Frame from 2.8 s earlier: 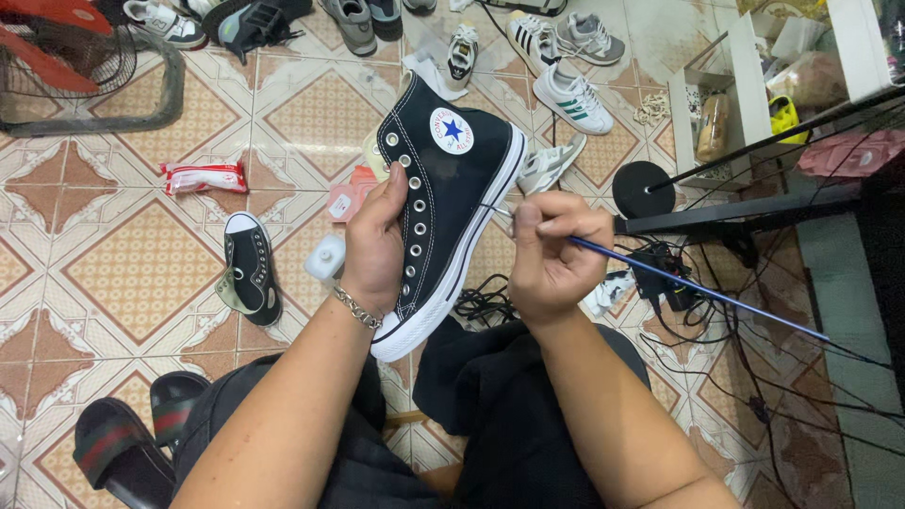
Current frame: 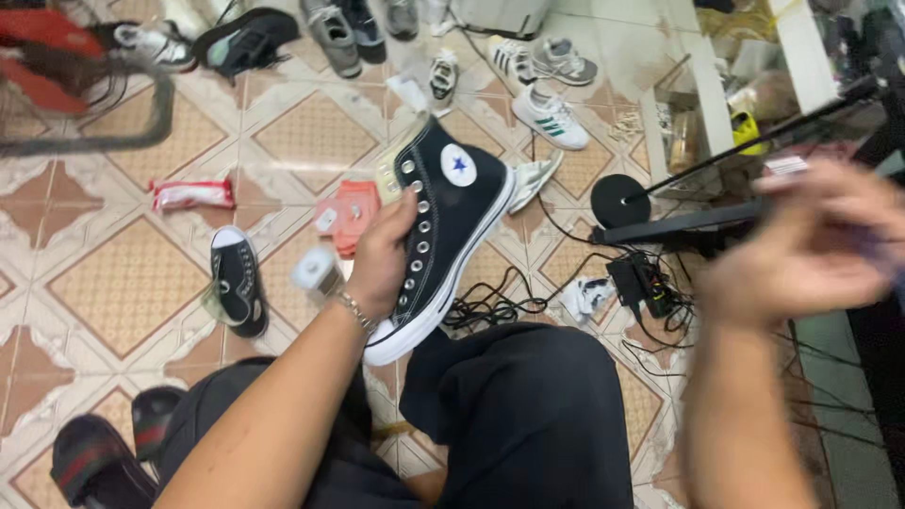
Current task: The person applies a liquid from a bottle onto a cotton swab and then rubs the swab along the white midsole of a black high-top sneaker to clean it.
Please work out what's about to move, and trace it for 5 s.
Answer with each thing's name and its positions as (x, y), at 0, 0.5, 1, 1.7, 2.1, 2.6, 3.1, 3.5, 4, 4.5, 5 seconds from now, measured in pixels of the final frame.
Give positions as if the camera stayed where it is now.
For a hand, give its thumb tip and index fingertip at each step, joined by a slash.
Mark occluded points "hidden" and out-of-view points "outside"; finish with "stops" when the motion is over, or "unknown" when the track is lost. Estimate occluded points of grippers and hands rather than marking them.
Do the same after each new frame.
black high-top sneaker: (441, 233) (429, 223) (435, 221) (436, 219) (435, 220) (436, 220) (437, 221) (435, 222) (432, 218) (423, 231) (427, 221)
long blue paintbrush: (870, 247) (580, 259) (563, 261) (555, 259) (558, 257) (561, 264) (558, 263) (552, 265) (546, 257) (545, 257) (561, 258)
left hand: (410, 194)/(443, 201) (408, 186)/(427, 224) (407, 184)/(425, 222) (409, 184)/(426, 221) (410, 184)/(427, 223) (412, 185)/(428, 225) (414, 186)/(431, 225) (411, 188)/(431, 225) (410, 186)/(418, 224) (409, 186)/(402, 224) (411, 185)/(402, 224)
right hand: (816, 176)/(809, 203) (492, 195)/(520, 223) (480, 200)/(503, 225) (474, 198)/(496, 224) (475, 200)/(499, 224) (473, 198)/(495, 222) (470, 199)/(491, 223) (469, 200)/(493, 228) (472, 198)/(493, 223) (476, 200)/(502, 224) (481, 200)/(504, 222)

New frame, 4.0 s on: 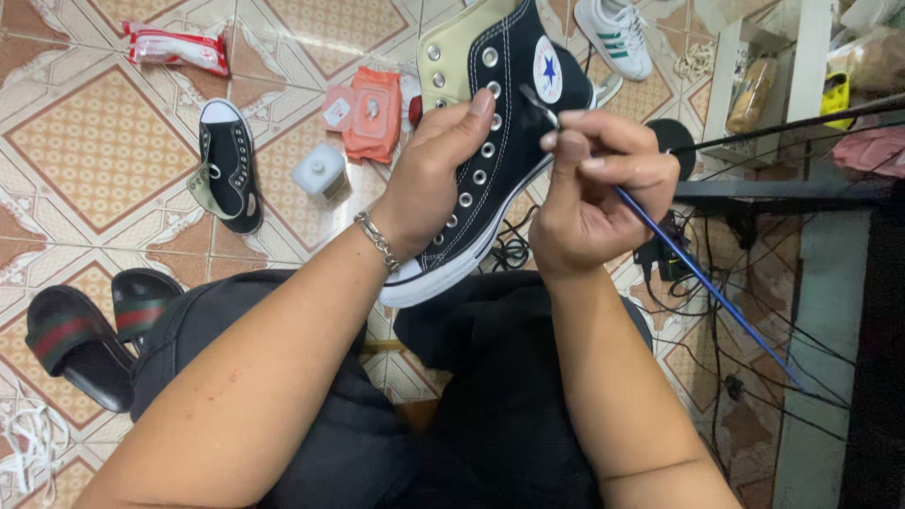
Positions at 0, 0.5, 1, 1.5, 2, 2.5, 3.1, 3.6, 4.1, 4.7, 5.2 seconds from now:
black high-top sneaker: (493, 144) (487, 162) (492, 148) (478, 152) (483, 151) (495, 153) (445, 144) (414, 130) (434, 194) (482, 157) (490, 151)
long blue paintbrush: (660, 235) (664, 236) (682, 240) (707, 245) (712, 245) (769, 247) outside outside outside (746, 229) (720, 247)
left hand: (474, 95)/(474, 147) (483, 95)/(459, 146) (481, 95)/(457, 145) (461, 102)/(475, 154) (468, 94)/(487, 155) (458, 116)/(476, 109) (401, 78)/(407, 123) (343, 132)/(363, 92) (409, 161)/(422, 130) (456, 91)/(490, 129) (459, 85)/(486, 140)
right hand: (576, 132)/(594, 172) (587, 137)/(610, 177) (589, 138)/(611, 175) (594, 129)/(609, 176) (592, 132)/(609, 176) (654, 139)/(671, 184) outside outside outside (661, 130)/(678, 165) (603, 141)/(620, 184)

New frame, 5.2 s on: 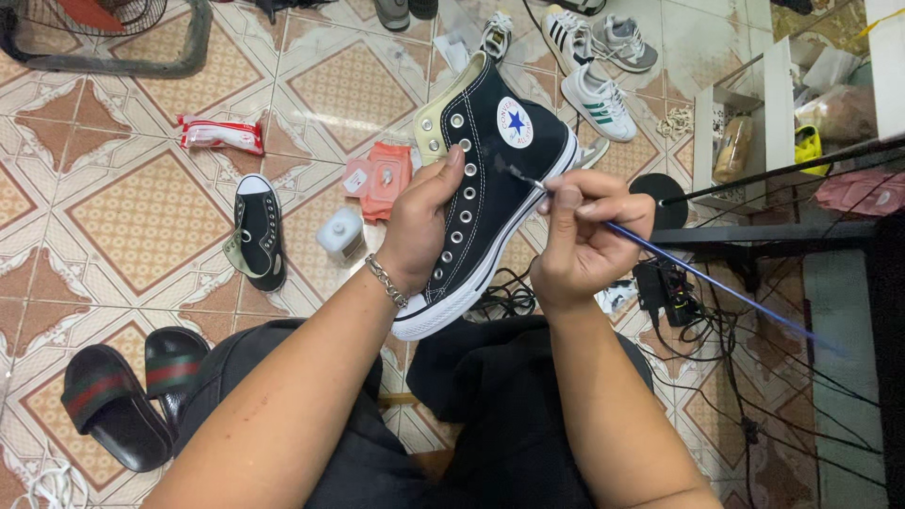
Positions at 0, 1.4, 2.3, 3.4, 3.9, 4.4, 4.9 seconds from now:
long blue paintbrush: (673, 260) (668, 276) (660, 281) (681, 281) (674, 277) stops
left hand: (456, 145)/(479, 186) (462, 148)/(478, 202) (465, 147)/(479, 203) (450, 144)/(471, 193) (449, 138)/(473, 182) (439, 139)/(468, 177) (431, 137)/(461, 166)
right hand: (570, 181)/(589, 215) (555, 186)/(574, 222) (541, 191)/(561, 226) (566, 185)/(579, 225) (572, 181)/(579, 223) (577, 179)/(587, 220) (574, 180)/(587, 216)

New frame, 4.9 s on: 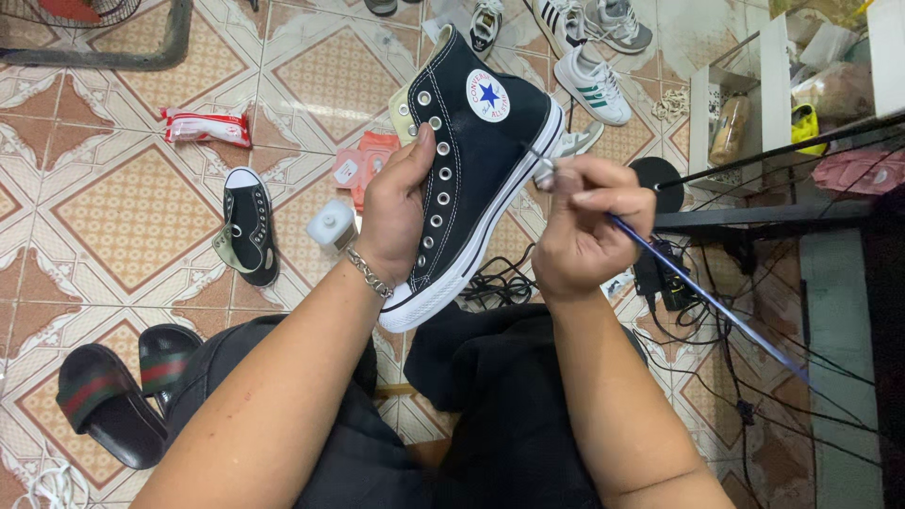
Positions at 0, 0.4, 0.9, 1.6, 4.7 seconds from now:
black high-top sneaker: (468, 174) (465, 172) (462, 172) (462, 171) (154, 238)
black high-top sneaker: (247, 228) (247, 228) (247, 228) (247, 228) (215, 229)
long blue paintbrush: (669, 263) (689, 255) (663, 268) (664, 272) (535, 150)
left hand: (418, 124)/(450, 152) (417, 117)/(460, 142) (413, 114)/(459, 136) (423, 114)/(453, 154) (195, 228)/(198, 222)
right hand: (565, 164)/(580, 202) (565, 167)/(579, 208) (537, 189)/(558, 225) (519, 191)/(541, 227) (583, 225)/(567, 229)

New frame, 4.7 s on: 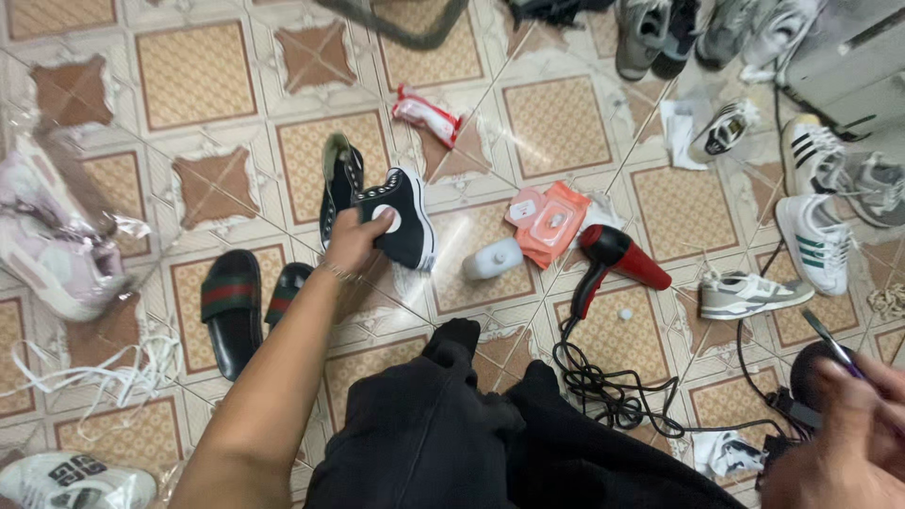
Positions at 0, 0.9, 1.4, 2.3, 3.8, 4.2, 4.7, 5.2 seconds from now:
black high-top sneaker: (399, 219) (733, 425) outside (827, 354) (740, 420) (746, 418) (739, 414) (739, 413)
long blue paintbrush: (846, 359) outside outside outside (892, 503) outside outside outside
left hand: (393, 216)/(394, 209) (636, 387)/(595, 338) outside/(829, 321) (790, 374)/(666, 233) (775, 405)/(789, 380) (791, 424)/(786, 394) (787, 415)/(794, 391) (754, 412)/(787, 388)
right hand: (895, 497)/(844, 471) (825, 410)/(851, 355) outside (845, 372)/(874, 351) (872, 405)/(780, 350) (873, 415)/(814, 349) (862, 412)/(797, 348) (869, 406)/(805, 343)

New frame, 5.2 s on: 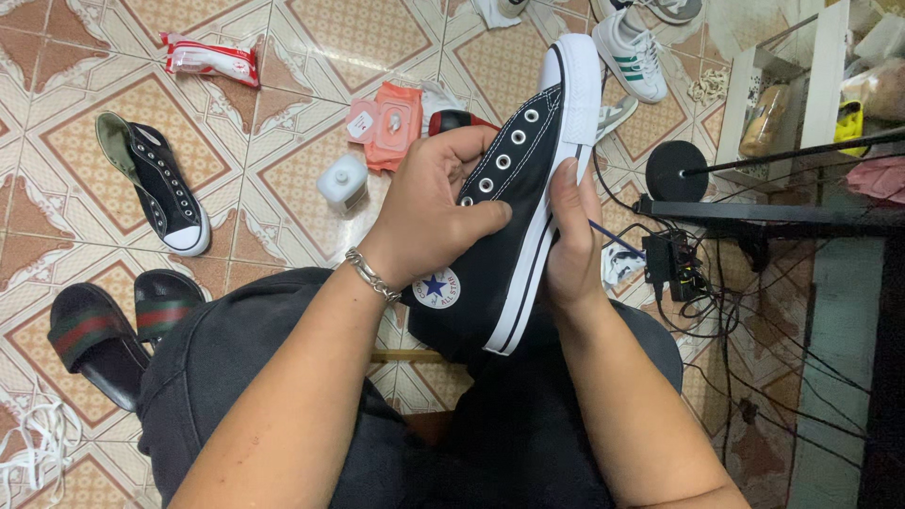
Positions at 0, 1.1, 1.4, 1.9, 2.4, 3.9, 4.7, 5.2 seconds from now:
black high-top sneaker: (502, 208) (554, 168) (568, 170) (524, 210) (511, 225) (488, 193) (298, 127) (389, 166)
long blue paintbrush: (608, 235) (620, 236) (587, 306) (623, 200) (625, 182) (575, 207) (586, 174) (541, 199)
left hand: (510, 201)/(526, 169) (513, 208)/(498, 231) (525, 196)/(519, 209) (523, 189)/(540, 170) (517, 181)/(534, 171) (474, 187)/(489, 155) (286, 162)/(251, 79) (404, 148)/(387, 125)
right hand: (575, 154)/(537, 126) (689, 147)/(647, 83) (677, 184)/(641, 135) (582, 136)/(547, 177) (585, 113)/(539, 137) (511, 166)/(523, 127) (577, 201)/(579, 196) (551, 219)/(554, 217)

